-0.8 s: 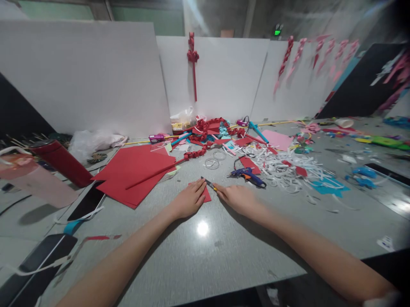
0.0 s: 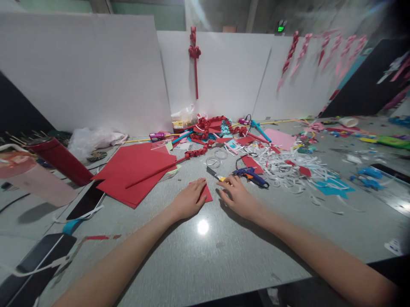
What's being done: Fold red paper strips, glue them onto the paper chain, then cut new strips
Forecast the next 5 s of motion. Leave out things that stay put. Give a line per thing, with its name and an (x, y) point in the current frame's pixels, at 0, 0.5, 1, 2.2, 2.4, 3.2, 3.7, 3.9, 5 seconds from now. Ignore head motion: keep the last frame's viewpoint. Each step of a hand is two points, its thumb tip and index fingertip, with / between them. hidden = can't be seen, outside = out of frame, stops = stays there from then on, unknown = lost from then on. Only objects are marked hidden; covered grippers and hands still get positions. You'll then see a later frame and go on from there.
folded red paper piece: (206, 194) (205, 194) (206, 194) (205, 192) (206, 191) (210, 187) (217, 192) (215, 192) (208, 186)
left hand: (207, 196)/(208, 182) (207, 196)/(208, 182) (206, 195)/(207, 182) (206, 195)/(207, 182) (206, 196)/(208, 185) (203, 197)/(212, 187) (210, 204)/(219, 193) (209, 201)/(218, 193) (198, 183)/(196, 194)
right hand: (221, 191)/(216, 185) (215, 199)/(209, 196) (216, 198)/(211, 183) (222, 197)/(210, 190) (220, 203)/(207, 193) (216, 202)/(208, 191) (222, 207)/(213, 203) (225, 198)/(218, 193) (229, 180)/(231, 189)

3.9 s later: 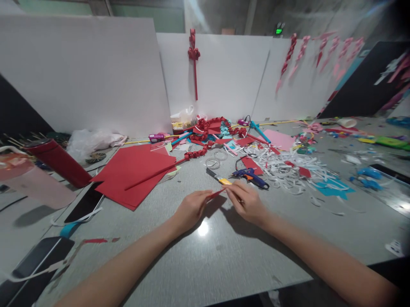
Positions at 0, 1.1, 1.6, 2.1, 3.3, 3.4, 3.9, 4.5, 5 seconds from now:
folded red paper piece: (215, 194) (208, 188) (207, 187) (211, 190) (212, 192) stops
left hand: (209, 203)/(218, 194) (198, 185)/(196, 196) (198, 183)/(194, 195) (202, 187)/(204, 194) (214, 206)/(207, 182) (214, 205)/(206, 182) (214, 201)/(208, 182) (210, 195)/(210, 190) (212, 199)/(212, 192)
right hand: (225, 200)/(217, 195) (229, 181)/(231, 191) (225, 187)/(226, 190) (217, 199)/(220, 177) (215, 204)/(213, 184) (215, 203)/(212, 185) (216, 199)/(213, 189) (216, 198)/(214, 189) (217, 198)/(212, 194)

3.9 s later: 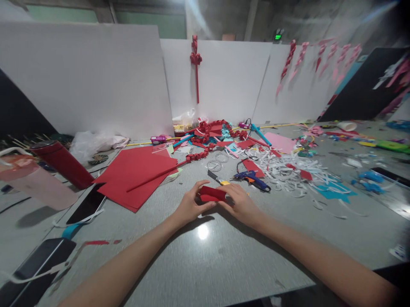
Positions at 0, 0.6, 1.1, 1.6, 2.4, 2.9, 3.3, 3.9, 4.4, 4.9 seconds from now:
folded red paper piece: (213, 194) (213, 194) (212, 196) (212, 195) (213, 198) (214, 212) (213, 215) (213, 210) (215, 199) (213, 195)
left hand: (216, 204)/(210, 184) (213, 197)/(212, 193) (214, 201)/(214, 194) (212, 199)/(212, 194) (212, 198)/(212, 198) (207, 198)/(211, 196) (206, 195)/(209, 194) (209, 196)/(210, 192) (205, 195)/(209, 193) (207, 196)/(208, 188)
right hand: (218, 202)/(215, 191) (218, 201)/(216, 191) (219, 200)/(215, 196) (220, 200)/(215, 195) (219, 201)/(216, 200) (220, 197)/(216, 196) (219, 199)/(216, 194) (217, 205)/(214, 195) (224, 196)/(222, 196) (225, 194)/(221, 192)

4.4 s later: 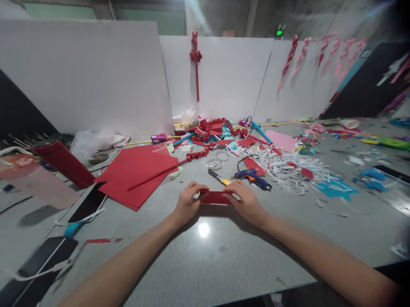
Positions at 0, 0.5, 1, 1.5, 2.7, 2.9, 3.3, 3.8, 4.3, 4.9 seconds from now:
folded red paper piece: (215, 198) (214, 194) (213, 192) (211, 193) (221, 183) (221, 184) (215, 191) (212, 194) (211, 194) (213, 197)
folded red paper piece: hidden hidden hidden hidden (192, 178) (183, 177) stops
left hand: (206, 194)/(209, 192) (208, 195)/(209, 186) (203, 192)/(206, 188) (204, 192)/(205, 184) (188, 180)/(186, 176) (179, 175)/(175, 169) (205, 190)/(207, 191) (204, 192)/(207, 193) (204, 193)/(206, 190) (208, 193)/(206, 188)
right hand: (225, 195)/(222, 194) (226, 193)/(221, 191) (225, 192)/(222, 193) (224, 192)/(222, 194) (231, 183)/(240, 193) (230, 183)/(237, 193) (225, 189)/(222, 187) (222, 193)/(218, 185) (223, 192)/(223, 198) (216, 213)/(215, 184)

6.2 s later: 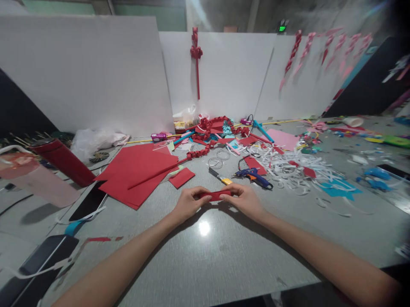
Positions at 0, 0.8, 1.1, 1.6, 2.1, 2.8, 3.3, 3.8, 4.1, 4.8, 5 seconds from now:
folded red paper piece: (215, 196) (216, 199) (216, 200) (216, 200) (216, 199) (215, 200) (216, 203) (217, 200) (218, 198) (221, 205) (218, 211)
left hand: (211, 197)/(211, 196) (214, 201)/(216, 200) (214, 201)/(218, 200) (214, 200)/(218, 201) (213, 202)/(215, 204) (207, 204)/(209, 209) (209, 207)/(211, 211) (209, 204)/(210, 207) (211, 202)/(209, 205) (217, 205)/(217, 207) (218, 206)/(224, 196)
right hand: (220, 195)/(220, 195) (221, 196)/(221, 198) (221, 196)/(220, 199) (221, 196)/(221, 200) (223, 197)/(221, 198) (224, 202)/(221, 203) (226, 203)/(224, 206) (231, 200)/(228, 203) (229, 199)/(229, 202) stops

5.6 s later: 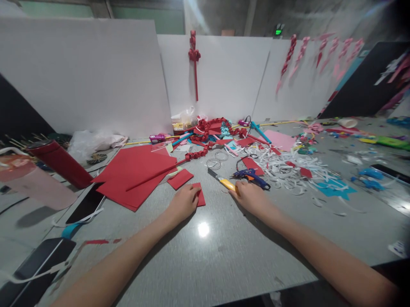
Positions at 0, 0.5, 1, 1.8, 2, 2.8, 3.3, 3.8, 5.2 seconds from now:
yellow utility knife: (226, 183) (237, 203) (230, 218) (223, 215) stops
folded red paper piece: (199, 195) (199, 196) (200, 197) (202, 199) (202, 199) (203, 200) (203, 199) (203, 204) hidden
left hand: (195, 195)/(201, 191) (195, 192)/(203, 189) (196, 192)/(203, 190) (204, 196)/(206, 192) (205, 198)/(206, 189) (205, 200)/(206, 189) (206, 201)/(206, 190) (205, 200)/(211, 193) (208, 199)/(211, 188)
right hand: (231, 191)/(238, 192) (250, 216)/(252, 215) (248, 231)/(249, 227) (226, 222)/(216, 214) (226, 224)/(216, 214) unknown

